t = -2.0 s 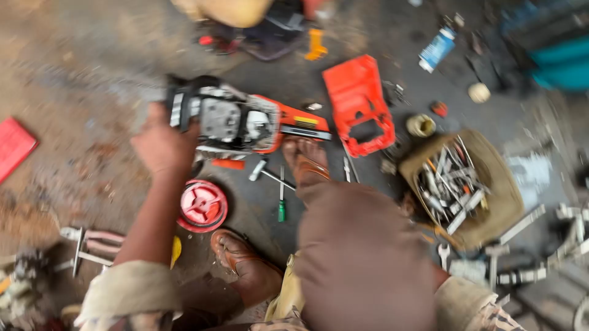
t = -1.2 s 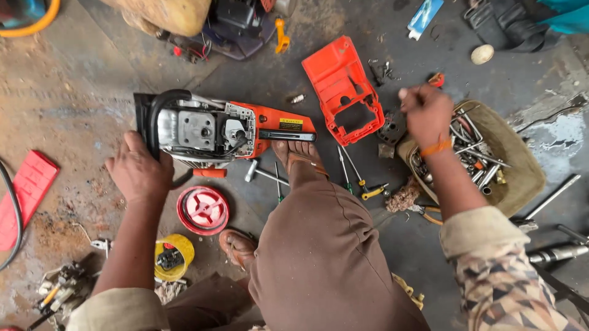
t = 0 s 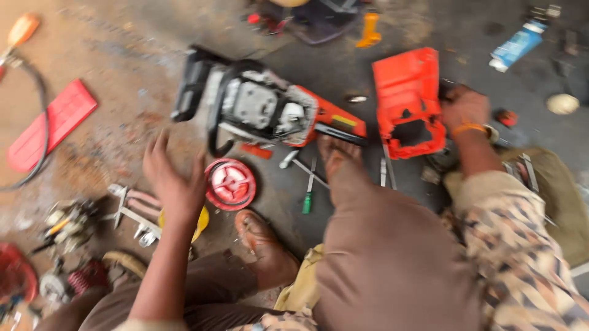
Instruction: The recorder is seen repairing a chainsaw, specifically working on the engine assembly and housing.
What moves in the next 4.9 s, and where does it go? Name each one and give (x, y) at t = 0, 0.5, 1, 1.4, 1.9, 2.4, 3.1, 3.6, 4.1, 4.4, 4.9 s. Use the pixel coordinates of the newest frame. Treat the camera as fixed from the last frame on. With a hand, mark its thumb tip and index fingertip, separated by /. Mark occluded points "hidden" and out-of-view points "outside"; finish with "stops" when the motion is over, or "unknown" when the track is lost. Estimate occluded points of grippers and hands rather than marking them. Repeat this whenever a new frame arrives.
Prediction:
orange chainsaw: (269, 107) (272, 109) (257, 128) (255, 133) (258, 133) (268, 120) (277, 111) (277, 111) (280, 109) (280, 108) (264, 110)
left hand: (203, 154)/(165, 133) (231, 98)/(196, 78) (219, 170)/(201, 171) (222, 181)/(208, 183) (222, 179)/(210, 177) (215, 127)/(195, 120) (219, 106)/(201, 94) (220, 107)/(200, 92) (221, 103)/(200, 89) (218, 98)/(201, 86) (205, 156)/(178, 142)
right hand: (444, 101)/(452, 96) (348, 109)/(343, 94) (303, 135)/(301, 127) (299, 148)/(297, 142) (297, 149)/(294, 141) (303, 126)/(306, 119) (305, 117)/(308, 112) (304, 118)/(309, 104) (307, 112)/(309, 105) (306, 111)/(307, 108) (386, 100)/(391, 87)

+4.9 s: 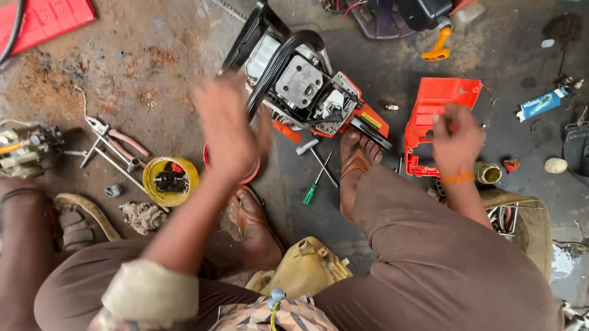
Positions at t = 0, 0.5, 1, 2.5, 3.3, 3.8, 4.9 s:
orange plastic engine cover: (442, 115) (448, 129) (446, 132) (325, 99) (298, 87) (303, 88) (298, 65)
left hand: (264, 108)/(248, 81) (311, 156)/(310, 140) (309, 146)/(310, 136) (289, 141)/(282, 127) (292, 106)/(276, 112) (285, 100)/(283, 112) (297, 96)/(272, 109)
right hand: (433, 117)/(442, 108) (418, 180)/(420, 147) (401, 181)/(418, 158) (382, 107)/(378, 96) (356, 96)/(353, 93) (352, 97)/(353, 91) (328, 105)/(346, 95)

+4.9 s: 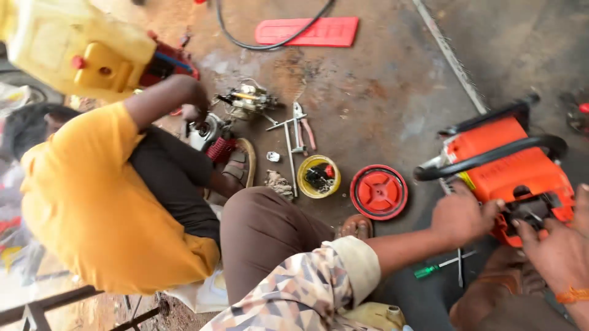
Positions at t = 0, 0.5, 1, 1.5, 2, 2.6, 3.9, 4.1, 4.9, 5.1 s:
orange plastic engine cover: (511, 175) (517, 189) (514, 190) (510, 194) (519, 194) (516, 197) (510, 197) stops
left hand: (500, 202)/(457, 195) (497, 213)/(454, 196) (491, 210)/(458, 197) (489, 214)/(453, 197) (495, 216)/(461, 201) (485, 219)/(454, 234) (496, 207)/(452, 191) (494, 209)/(450, 189) (488, 206)/(452, 192) (493, 209)/(454, 198)
right hand: (520, 227)/(549, 232) (516, 236)/(538, 238) (520, 239)/(538, 234) (516, 242)/(535, 240) (510, 249)/(523, 241) (521, 244)/(528, 226) (559, 237)/(572, 236) (562, 238)/(571, 233) (573, 240)/(574, 215) (570, 236)/(574, 214)

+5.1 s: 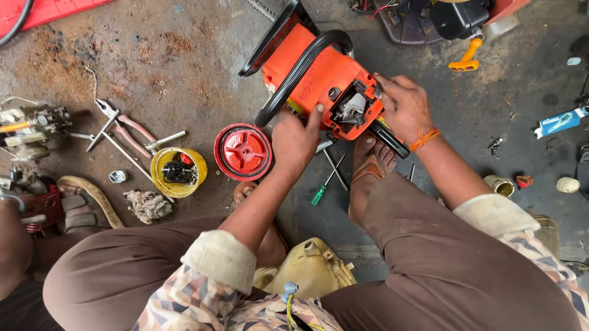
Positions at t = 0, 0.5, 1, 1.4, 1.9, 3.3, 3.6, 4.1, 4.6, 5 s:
orange plastic engine cover: (325, 85) (326, 80) (338, 80) (329, 87) stops
yellow T-handle screwdriver: hidden hidden hidden hidden (415, 205) (415, 205) (415, 205) (426, 166) (426, 167) (553, 223)
bunch of small dark screws: (495, 145) (495, 145) (495, 145) (495, 145) (486, 135) (416, 147) (409, 146) (407, 141) (388, 173) (368, 207)
left hand: (321, 106)/(292, 112) (324, 101)/(296, 113) (336, 122)/(302, 105) (315, 197)/(302, 172) (305, 181)/(293, 168) (446, 125)/(447, 146) (437, 128)/(436, 144) (426, 118)/(434, 138) outside outside
right hand: (380, 94)/(375, 73) (375, 92)/(378, 91) (406, 110)/(413, 91) (425, 233)/(416, 223) (488, 141)/(500, 125) (495, 142)/(499, 136) (491, 135)/(495, 132) (449, 165)/(458, 159) (500, 248)/(505, 242) (573, 308)/(572, 303)

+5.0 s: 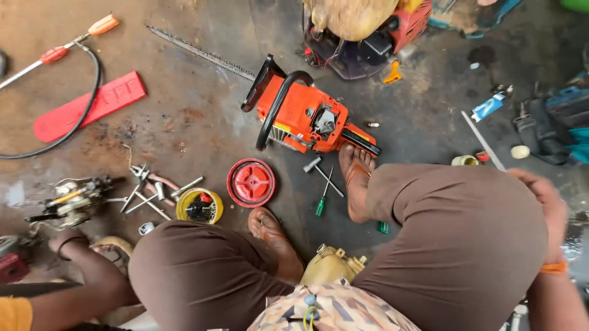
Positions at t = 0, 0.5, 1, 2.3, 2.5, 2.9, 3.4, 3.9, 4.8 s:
yellow T-handle screwdriver: (488, 147) (417, 141) (464, 151) (383, 170) (371, 146) (366, 139) (360, 123) (343, 111) (337, 104)
bunch of small dark screws: (378, 143) (341, 204) (282, 212) hidden hidden hidden hidden hidden hidden
left hand: (279, 217)/(307, 229) (327, 209)/(339, 181) (306, 209)/(321, 178) (323, 148)/(322, 144) (332, 133)/(333, 131) (331, 135)/(333, 124) (330, 133)/(331, 122) (327, 134)/(333, 135) (336, 129)/(329, 126)
right hand: (515, 193)/(514, 192) (459, 194)/(462, 162) (474, 200)/(482, 182) (387, 187)/(379, 168) (371, 157)/(364, 143) (365, 150)/(358, 137) (361, 129)/(350, 119) (353, 116)/(344, 111) (323, 118)/(326, 84)

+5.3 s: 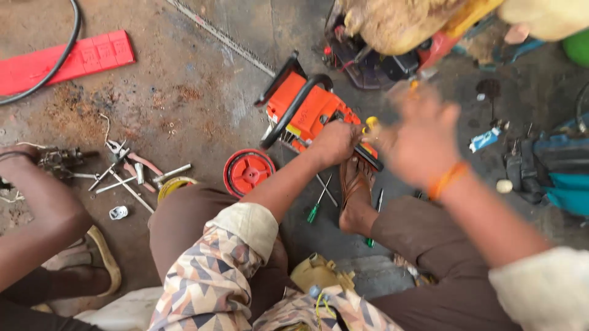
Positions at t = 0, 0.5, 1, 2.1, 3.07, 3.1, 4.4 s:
yellow T-handle screwdriver: (371, 125) (370, 122) (365, 115) (368, 122) (369, 127) (372, 130) (369, 132)
right hand: (371, 139)/(390, 121) (356, 143)/(371, 148) (355, 138)/(358, 130) (365, 138)/(379, 109) (364, 136)/(376, 110) (358, 148)/(370, 107) (366, 142)/(363, 117)

